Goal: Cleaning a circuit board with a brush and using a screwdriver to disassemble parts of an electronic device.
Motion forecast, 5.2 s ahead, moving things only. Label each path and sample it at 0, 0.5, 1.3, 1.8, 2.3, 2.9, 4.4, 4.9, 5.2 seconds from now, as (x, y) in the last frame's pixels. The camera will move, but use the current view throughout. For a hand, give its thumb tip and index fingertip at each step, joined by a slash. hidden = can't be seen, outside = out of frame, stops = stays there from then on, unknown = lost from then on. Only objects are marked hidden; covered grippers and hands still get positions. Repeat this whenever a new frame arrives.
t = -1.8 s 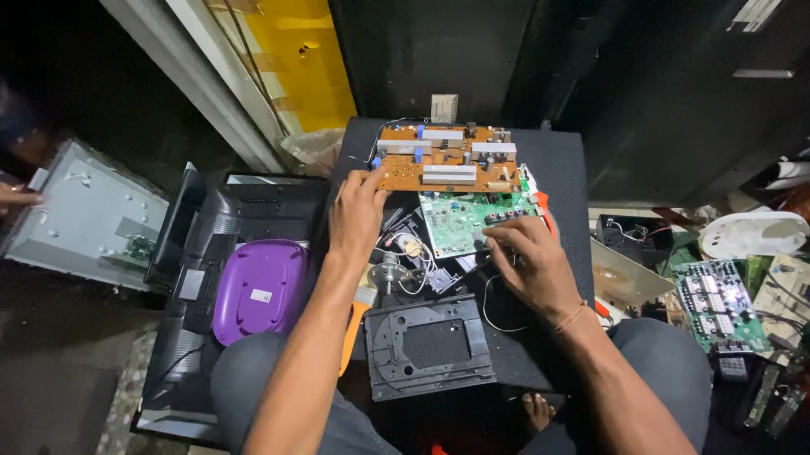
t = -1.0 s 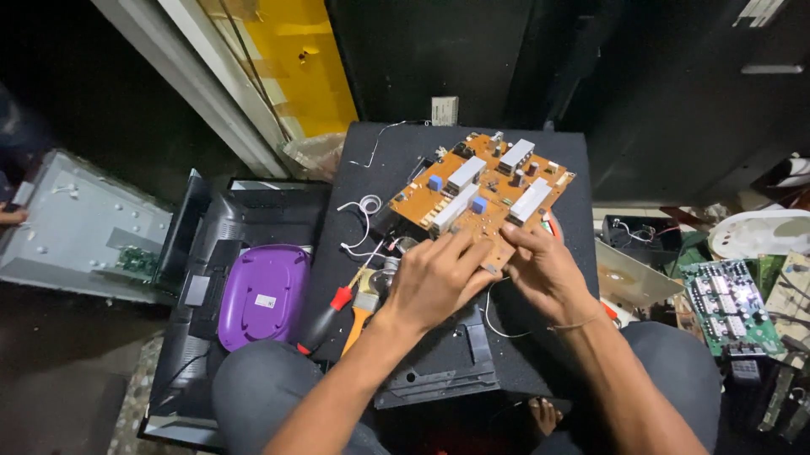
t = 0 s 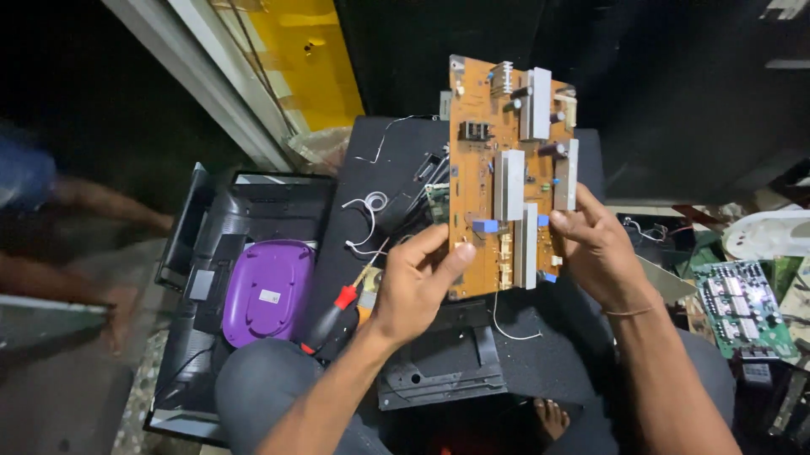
large orange circuit board with heat sinks: (511, 174) (525, 170) (502, 188) (424, 168) (482, 189) (532, 192) (505, 190) (505, 195) (495, 201)
orange-handled paintbrush: (367, 303) (367, 303) (367, 303) (367, 303) (367, 303) (356, 316) (501, 229) (489, 259) (467, 211)
left hand: (471, 252)/(474, 254) (453, 240)/(465, 235) (435, 227)/(438, 216) (372, 197)/(367, 188) (415, 214)/(408, 194) (355, 331)/(330, 325) (510, 241)/(512, 228) (491, 263)/(498, 256) (470, 215)/(472, 209)
right hand: (544, 215)/(543, 168) (552, 221)/(559, 175) (556, 203)/(555, 192) (556, 211)/(545, 172) (574, 215)/(522, 209) (577, 212)/(567, 205) (545, 207)/(533, 209) (539, 201)/(530, 215) (530, 211)/(526, 222)

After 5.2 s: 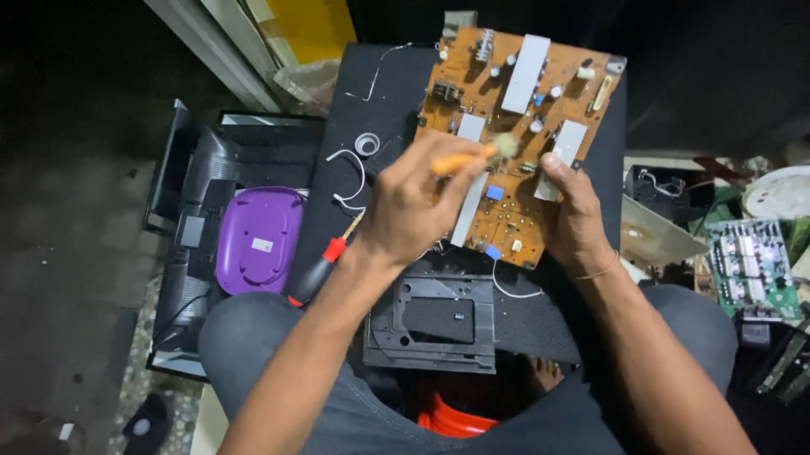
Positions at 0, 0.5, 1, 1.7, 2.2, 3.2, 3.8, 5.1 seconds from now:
large orange circuit board with heat sinks: (509, 144) (521, 137) (522, 133) (527, 145) (524, 148) (514, 173) (521, 174) (547, 147)
orange-handled paintbrush: (476, 155) (425, 153) (416, 192) (391, 165) (400, 171) (350, 113) (380, 124) (394, 72)
left hand: (478, 161)/(482, 153) (431, 150)/(440, 146) (429, 185)/(431, 191) (399, 160)/(403, 159) (414, 171)/(414, 165) (363, 108)/(373, 101) (382, 124)/(393, 113) (412, 122)/(418, 91)
right hand: (550, 157)/(543, 170) (554, 153)/(549, 169) (564, 151)/(563, 159) (547, 173)/(557, 168) (546, 181)/(556, 183) (529, 203)/(542, 203) (533, 199)/(549, 199) (568, 193)/(579, 179)

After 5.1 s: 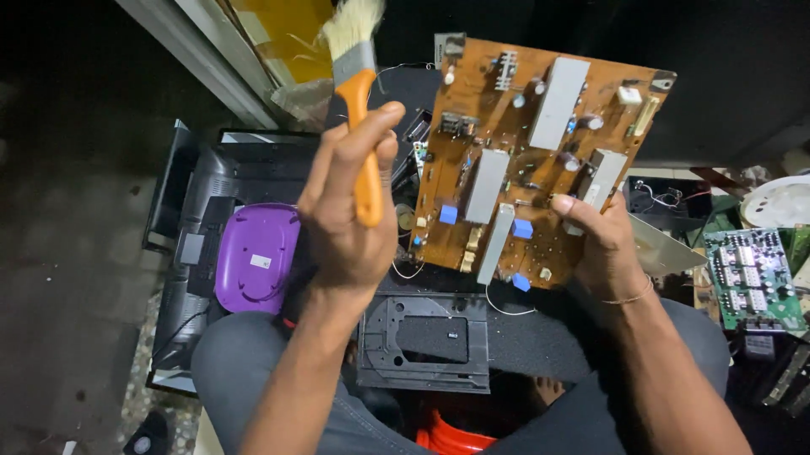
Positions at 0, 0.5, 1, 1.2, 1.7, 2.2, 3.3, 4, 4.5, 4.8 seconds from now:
large orange circuit board with heat sinks: (535, 161) (581, 131) (608, 115) (611, 122) (557, 139) (564, 133) (548, 135) (560, 123) (581, 120) (557, 130)
orange-handled paintbrush: (359, 107) (400, 152) (406, 160) (403, 149) (413, 151) (369, 130) (493, 214) (575, 279) (507, 255) (566, 268)
left hand: (394, 144)/(397, 115) (423, 183)/(425, 162) (439, 197)/(429, 172) (465, 211)/(432, 160) (440, 192)/(429, 179) (400, 168)/(390, 146) (493, 248)/(514, 226) (557, 311)/(571, 303) (510, 289)/(516, 280) (554, 307)/(580, 291)
right hand: (558, 206)/(569, 191) (618, 172)/(581, 177) (596, 216)/(592, 187) (624, 197)/(641, 171) (660, 163)/(609, 132) (632, 167)/(607, 142) (623, 167)/(592, 146) (619, 185)/(607, 182) (697, 162)/(612, 126) (663, 171)/(601, 171)

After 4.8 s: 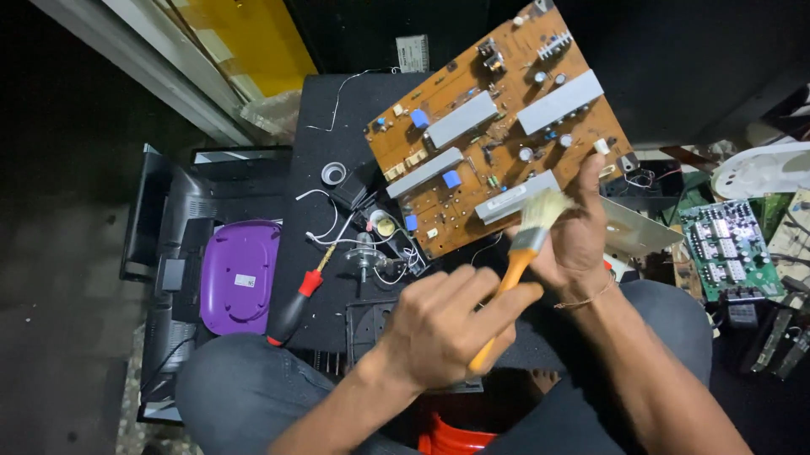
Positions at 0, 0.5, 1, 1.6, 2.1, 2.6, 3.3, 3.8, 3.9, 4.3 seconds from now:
large orange circuit board with heat sinks: (501, 131) (482, 142) (463, 153) (479, 148) (545, 124) (565, 105) (439, 86) (437, 57) (433, 54) (425, 49)
orange-handled paintbrush: (518, 265) (516, 228) (537, 215) (306, 171) (322, 200) stops
left hand: (510, 305)/(532, 287) (508, 274)/(535, 252) (527, 266)/(556, 237) (316, 199)/(331, 182) (325, 243)/(334, 207) (319, 237)/(323, 222) (326, 236)/(327, 220) stops
right hand: (603, 163)/(546, 168) (605, 178)/(532, 164) (587, 181)/(524, 161) (601, 153)/(526, 112) (658, 154)/(591, 95) (666, 144)/(636, 113) (515, 76)/(488, 68) (479, 15)/(463, 22) unknown

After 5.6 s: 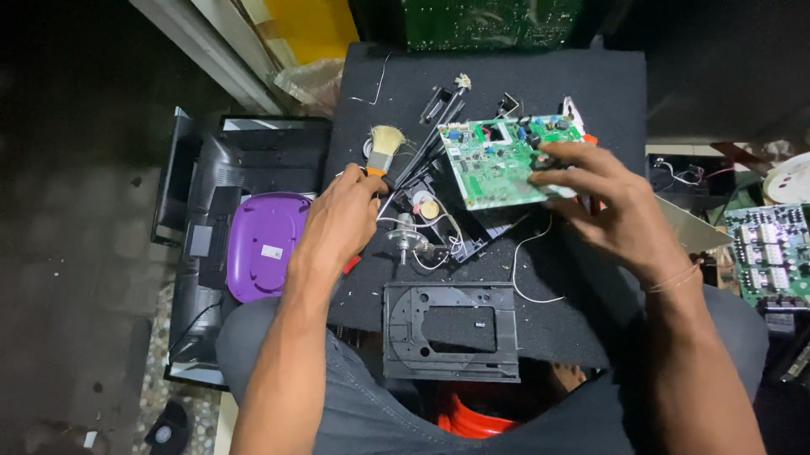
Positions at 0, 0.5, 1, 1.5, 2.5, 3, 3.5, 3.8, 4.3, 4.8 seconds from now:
green circuit board with AV jacks: (516, 161) (661, 78) (598, 109) (623, 139) (641, 140) (634, 142) (628, 157) (631, 153) (563, 177) (522, 164)
left hand: (372, 202)/(380, 190) (375, 199)/(379, 189) (380, 200)/(382, 192) (380, 200)/(382, 189) (381, 198)/(382, 188) (380, 190)/(381, 184) (410, 173)/(418, 164) (470, 196)/(478, 174) (483, 199)/(487, 190) (462, 192)/(460, 199)
right hand: (552, 207)/(533, 179) (680, 124)/(688, 106) (635, 129)/(621, 121) (616, 138)/(563, 151) (621, 150)/(520, 146) (620, 148)/(515, 150) (623, 156)/(520, 154) (622, 153)/(513, 153) (596, 177)/(485, 185) (566, 171)/(536, 159)

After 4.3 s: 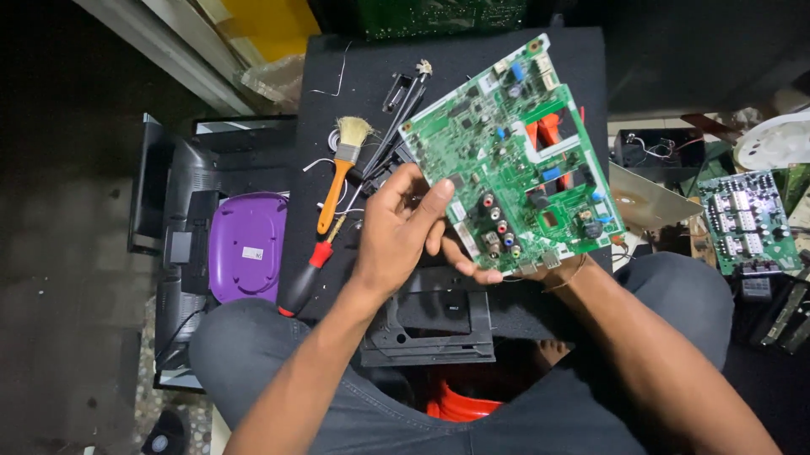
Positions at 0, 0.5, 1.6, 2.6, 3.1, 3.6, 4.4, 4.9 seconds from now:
green circuit board with AV jacks: (513, 161) (482, 149) (469, 149) (480, 135) (478, 137) (474, 136) (478, 134) (482, 132)
left hand: (445, 188)/(450, 179) (422, 183)/(422, 190) (415, 178)/(428, 170) (427, 186)/(438, 175) (395, 170)/(409, 156) (396, 170)/(409, 153) (398, 171)/(412, 154) (400, 176)/(412, 156)
right hand: (553, 159)/(447, 174) (530, 155)/(501, 145) (527, 142)/(498, 125) (527, 138)/(504, 110) (546, 132)/(513, 130) (504, 163)/(498, 118) (484, 182)/(498, 122) (486, 176)/(498, 115)

